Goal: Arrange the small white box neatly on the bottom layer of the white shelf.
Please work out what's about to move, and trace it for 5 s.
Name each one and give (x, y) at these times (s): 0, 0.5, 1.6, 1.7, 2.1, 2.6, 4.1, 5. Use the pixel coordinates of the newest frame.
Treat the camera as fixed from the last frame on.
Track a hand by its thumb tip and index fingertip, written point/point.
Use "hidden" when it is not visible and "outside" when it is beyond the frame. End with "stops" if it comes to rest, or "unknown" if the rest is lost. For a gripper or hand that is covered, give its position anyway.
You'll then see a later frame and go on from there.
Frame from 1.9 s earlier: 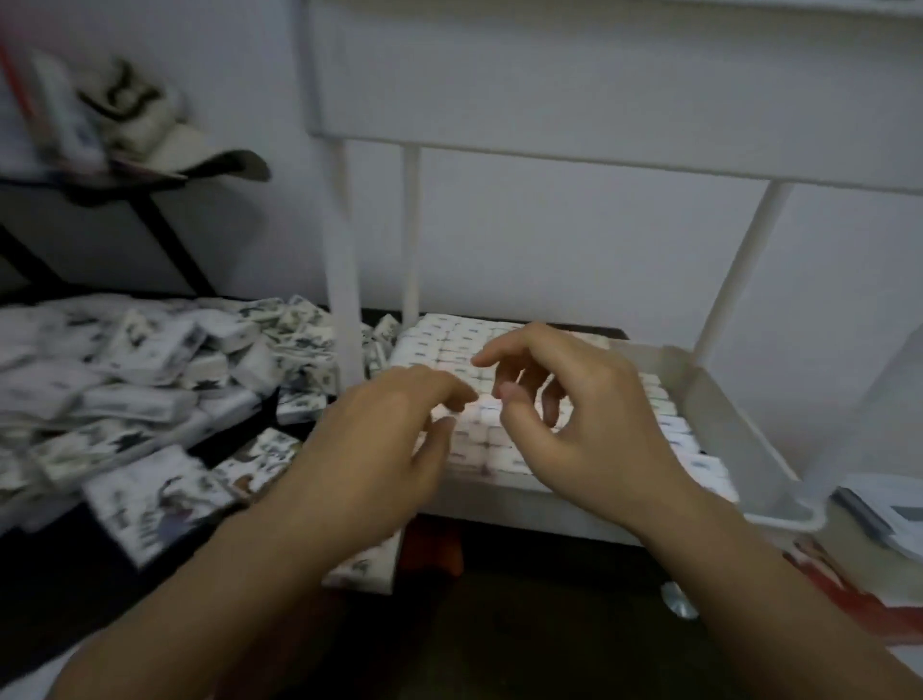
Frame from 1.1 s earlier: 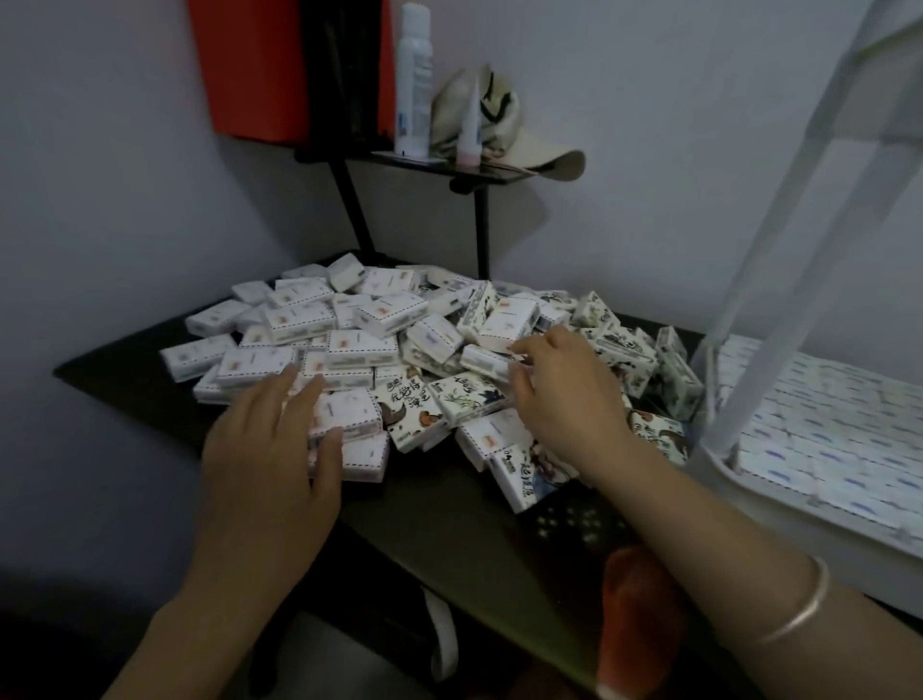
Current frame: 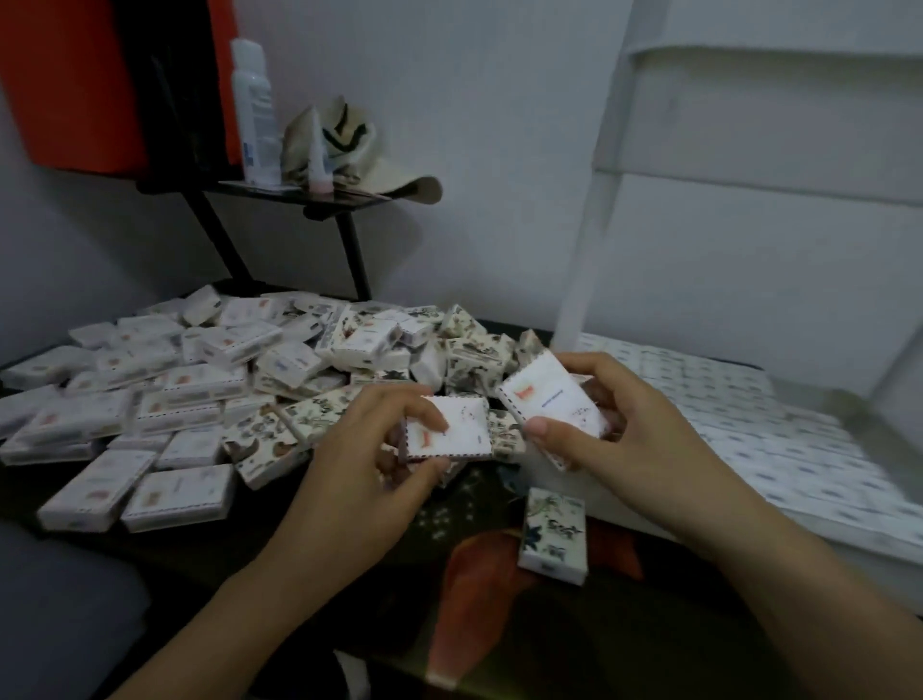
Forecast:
white tissue pack with striped edges: (447, 427) (742, 405) (812, 374) (807, 385) (799, 399) hidden hidden hidden
white tissue pack with striped edges: (552, 403) (908, 414) hidden hidden hidden hidden hidden hidden
white tissue pack with striped edges: (290, 362) (290, 362) (290, 362) (290, 362) (290, 362) (290, 362) (335, 386) (740, 363)
white tissue pack with striped edges: (366, 341) (366, 341) (366, 341) (366, 341) (366, 341) (366, 341) (449, 356) (850, 338)
left hand: (447, 457)/(449, 429) (706, 440)/(755, 401) (836, 359)/(819, 341) (828, 373)/(815, 358) (805, 374)/(803, 391) (692, 413)/(682, 425) (346, 400)/(357, 356) (713, 362)/(735, 350)
right hand: (531, 422)/(538, 357) (866, 389)/(877, 357) (824, 407)/(799, 409) (842, 414)/(818, 414) (835, 416)/(816, 407) (722, 385)/(699, 362) (442, 371)/(450, 316) (844, 333)/(863, 308)

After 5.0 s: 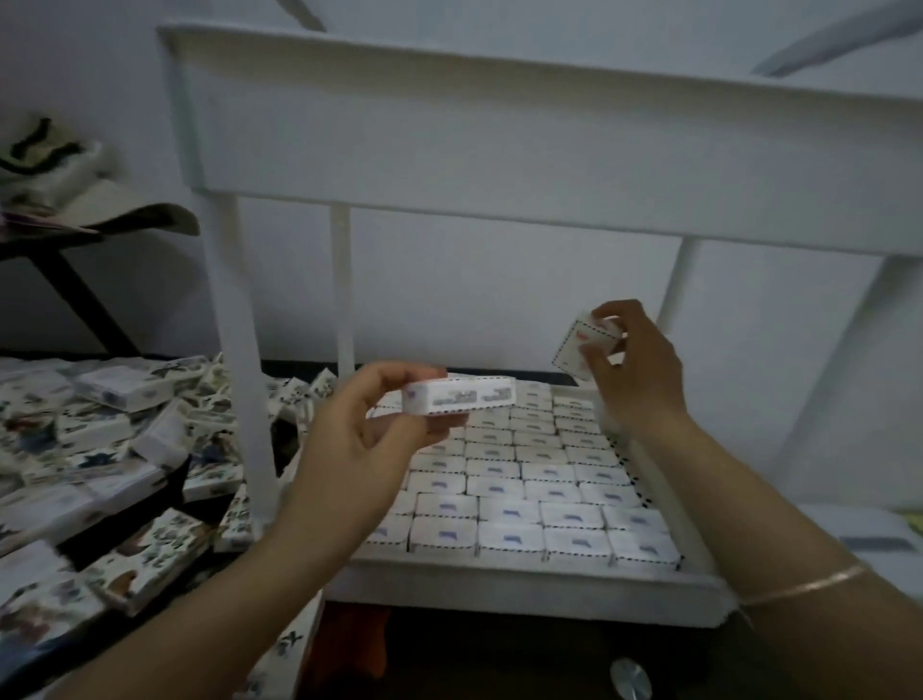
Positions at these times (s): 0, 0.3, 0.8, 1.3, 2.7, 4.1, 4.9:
white tissue pack with striped edges: (459, 394) (511, 376) (561, 336) (578, 365) hidden hidden hidden
white tissue pack with striped edges: (584, 348) (580, 375) hidden hidden hidden hidden hidden
tissue pack with blue cartoon print: (40, 623) (40, 623) (40, 623) (40, 623) (40, 623) outside outside
tissue pack with dark leaf print: (281, 657) (281, 657) (281, 657) (281, 657) (281, 657) (246, 685) (321, 689)
left hand: (427, 398)/(446, 381) (484, 351)/(489, 353) (549, 334)/(559, 311) (569, 354)/(588, 340) (452, 463)/(482, 470) outside/(51, 644) outside/(170, 585)
right hand: (586, 342)/(594, 316) (585, 367)/(579, 348) (579, 387)/(590, 380) (575, 398)/(573, 408) (567, 399)/(544, 377) (251, 611)/(177, 595) outside/(318, 609)

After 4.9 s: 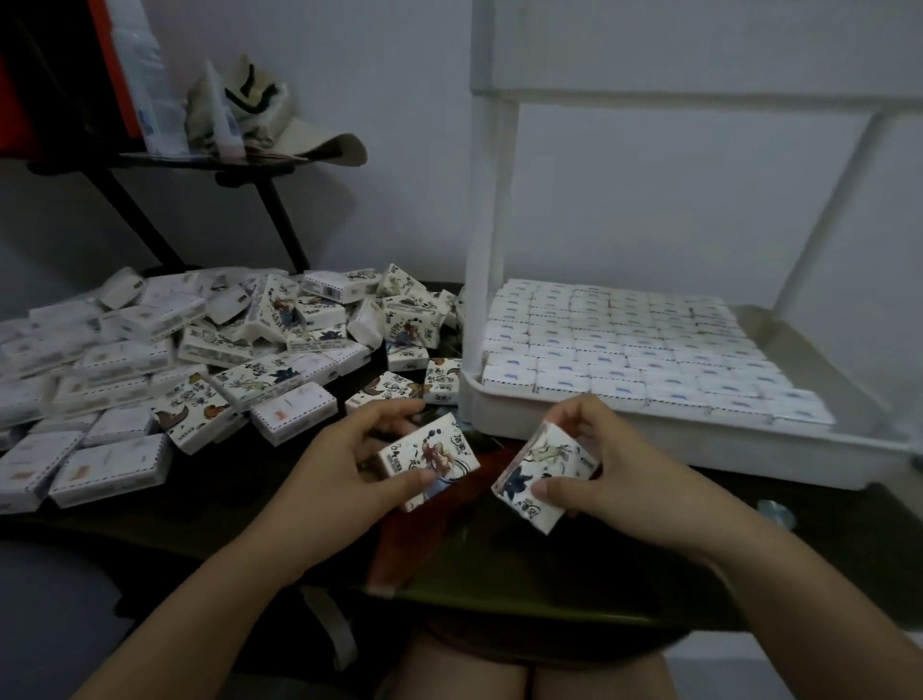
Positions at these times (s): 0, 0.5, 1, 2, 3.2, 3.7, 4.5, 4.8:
tissue pack with blue cartoon print: (428, 460) (687, 415) (778, 328) (912, 350) (893, 392) hidden hidden hidden
tissue pack with dark leaf print: (545, 473) (819, 431) outside (876, 421) (886, 423) stops
tissue pack with brown cartoon print: (384, 393) (384, 393) (384, 393) (384, 393) (384, 393) (384, 393) (334, 474) (378, 469)
tissue pack with brown cartoon print: (444, 380) (444, 380) (444, 380) (444, 380) (444, 380) (444, 380) (412, 451) (480, 427)
left hand: (432, 475)/(430, 400) (659, 437)/(668, 363) (748, 342)/(744, 296) (864, 339)/(885, 325) (603, 372)/(629, 357) (384, 442)/(396, 397) (344, 492)/(365, 432) (407, 486)/(416, 413)
right hand: (528, 483)/(537, 425) (805, 436)/(803, 375) outside (883, 422)/(841, 403) (663, 345)/(632, 339) (430, 427)/(428, 358) (401, 490)/(404, 402) (473, 476)/(456, 415)

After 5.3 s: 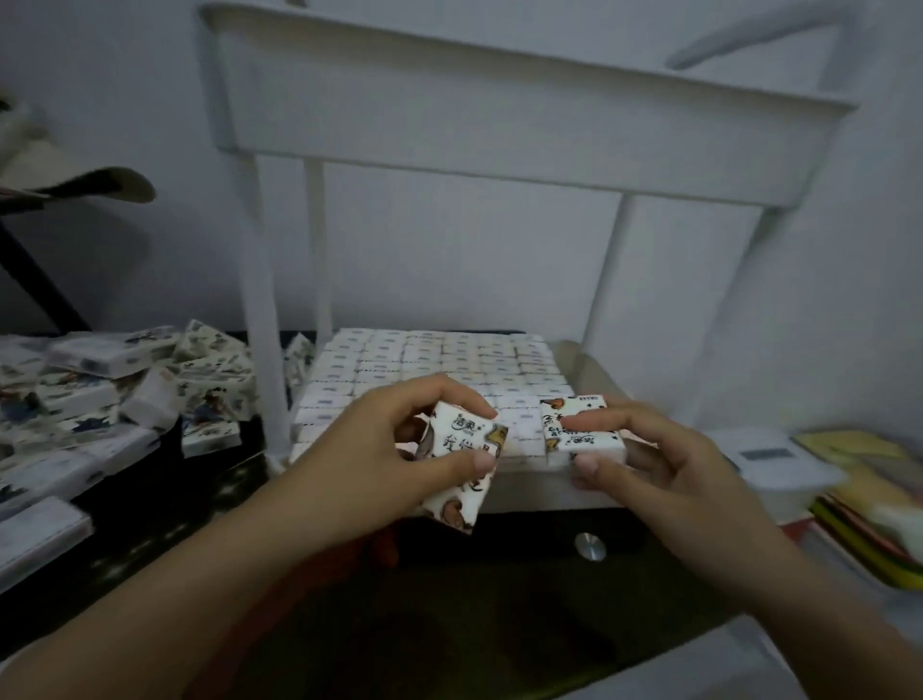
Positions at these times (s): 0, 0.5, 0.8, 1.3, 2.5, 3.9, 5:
tissue pack with brown cartoon print: (461, 465) (586, 367) (616, 355) (627, 397) hidden hidden hidden
tissue pack with brown cartoon print: (581, 429) (688, 392) (677, 393) (680, 325) hidden hidden hidden
tissue pack with brown cartoon print: hidden hidden hidden hidden hidden outside (487, 443)
tissue pack with blue cartoon print: (216, 393) hidden hidden hidden hidden (187, 381) (615, 432)
left hand: (498, 460)/(498, 417) (618, 350)/(618, 340) (633, 328)/(640, 323) (639, 367)/(627, 343) (550, 377)/(586, 384) outside (509, 455)/(509, 394)
right hand: (585, 464)/(560, 434) (712, 352)/(685, 391) (703, 343)/(685, 360) (677, 309)/(682, 297) (610, 390)/(582, 402) (194, 415)/(154, 372) (604, 410)/(589, 351)

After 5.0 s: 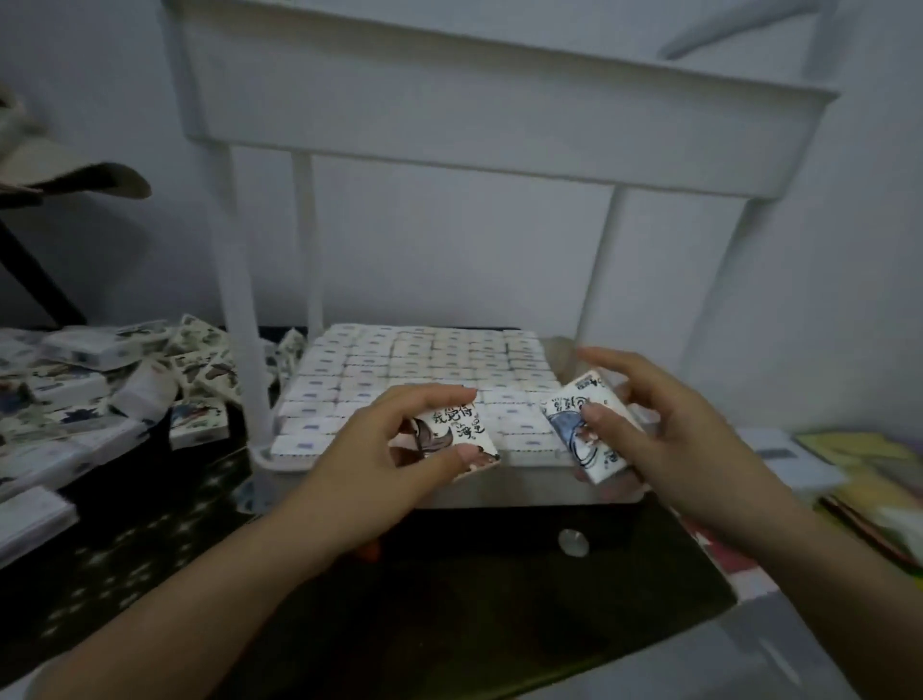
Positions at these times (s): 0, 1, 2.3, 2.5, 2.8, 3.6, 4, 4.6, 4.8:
tissue pack with brown cartoon print: (456, 434) (474, 353) (591, 357) (591, 370) (587, 382) hidden hidden hidden hidden
tissue pack with blue cartoon print: (593, 426) (589, 373) hidden hidden hidden hidden hidden hidden hidden
tissue pack with red and blue cartoon: (198, 421) (198, 421) (198, 421) (198, 421) (198, 421) (198, 421) (176, 448) (139, 496) (141, 496)
tissue pack with horse cartoon: (224, 375) (224, 375) (224, 375) (224, 375) (224, 375) (224, 375) (199, 365) (158, 412) (136, 438)
left hand: (482, 447)/(486, 387) (494, 397)/(490, 324) (591, 357)/(588, 320) (590, 374)/(601, 349) (568, 362)/(590, 341) (97, 519)/(160, 488) (156, 454)/(212, 400) (138, 479)/(155, 439) (146, 493)/(148, 439)
right hand: (579, 403)/(567, 344) (580, 395)/(579, 379) (598, 388)/(579, 378) (603, 391)/(587, 391) (611, 394)/(591, 391) (124, 456)/(120, 432) (189, 387)/(241, 326) (144, 447)/(59, 370) (138, 487)/(64, 426)

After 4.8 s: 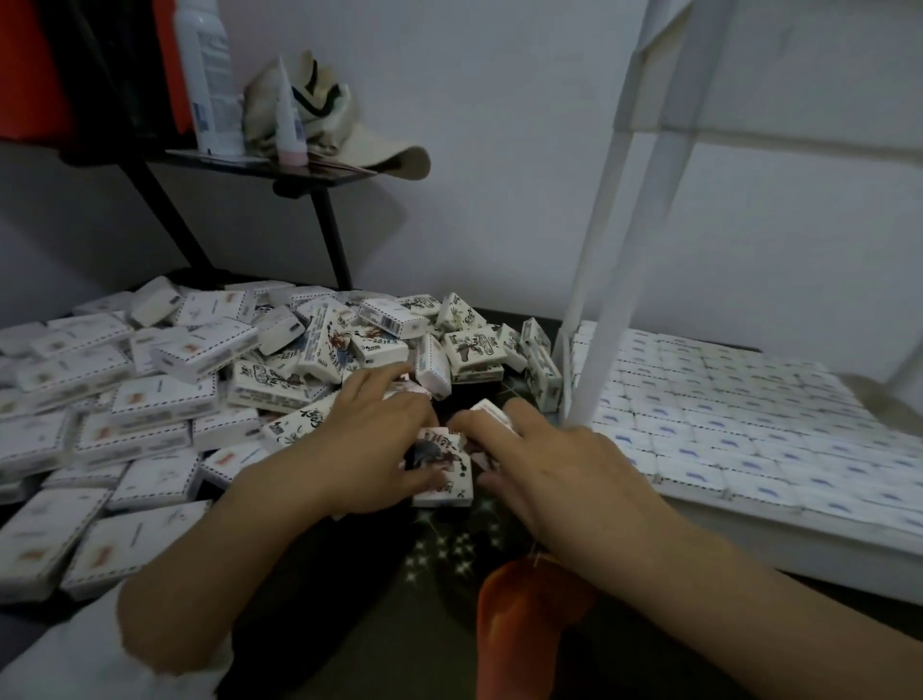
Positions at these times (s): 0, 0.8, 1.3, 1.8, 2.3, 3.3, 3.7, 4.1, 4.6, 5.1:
tissue pack with red and blue cartoon: (441, 466) (850, 553) outside (869, 398) (844, 403) (887, 419) (908, 408) hidden hidden hidden
tissue pack with horse cartoon: (490, 423) outside outside (889, 394) hidden hidden hidden hidden hidden hidden
tissue pack with dark leaf print: (300, 421) (300, 421) (300, 421) (300, 421) (300, 421) (300, 421) (300, 421) (300, 421) (300, 421) (326, 420)
white printed tissue pack: (422, 405) (422, 405) (422, 405) (422, 405) (422, 405) (422, 405) (422, 405) (422, 405) (403, 395) (387, 387)
left hand: (453, 467)/(444, 413) (865, 568)/(851, 523) outside (889, 355)/(832, 372) (851, 344)/(817, 378) (902, 402)/(892, 408) (848, 395)/(883, 378) (596, 497)/(646, 522) (319, 429)/(304, 378) (340, 449)/(323, 388)
right hand: (476, 468)/(442, 401) outside outside outside (896, 421)/(876, 420) outside outside/(901, 371) (649, 459)/(628, 453) (410, 413)/(379, 354) (370, 405)/(381, 367)

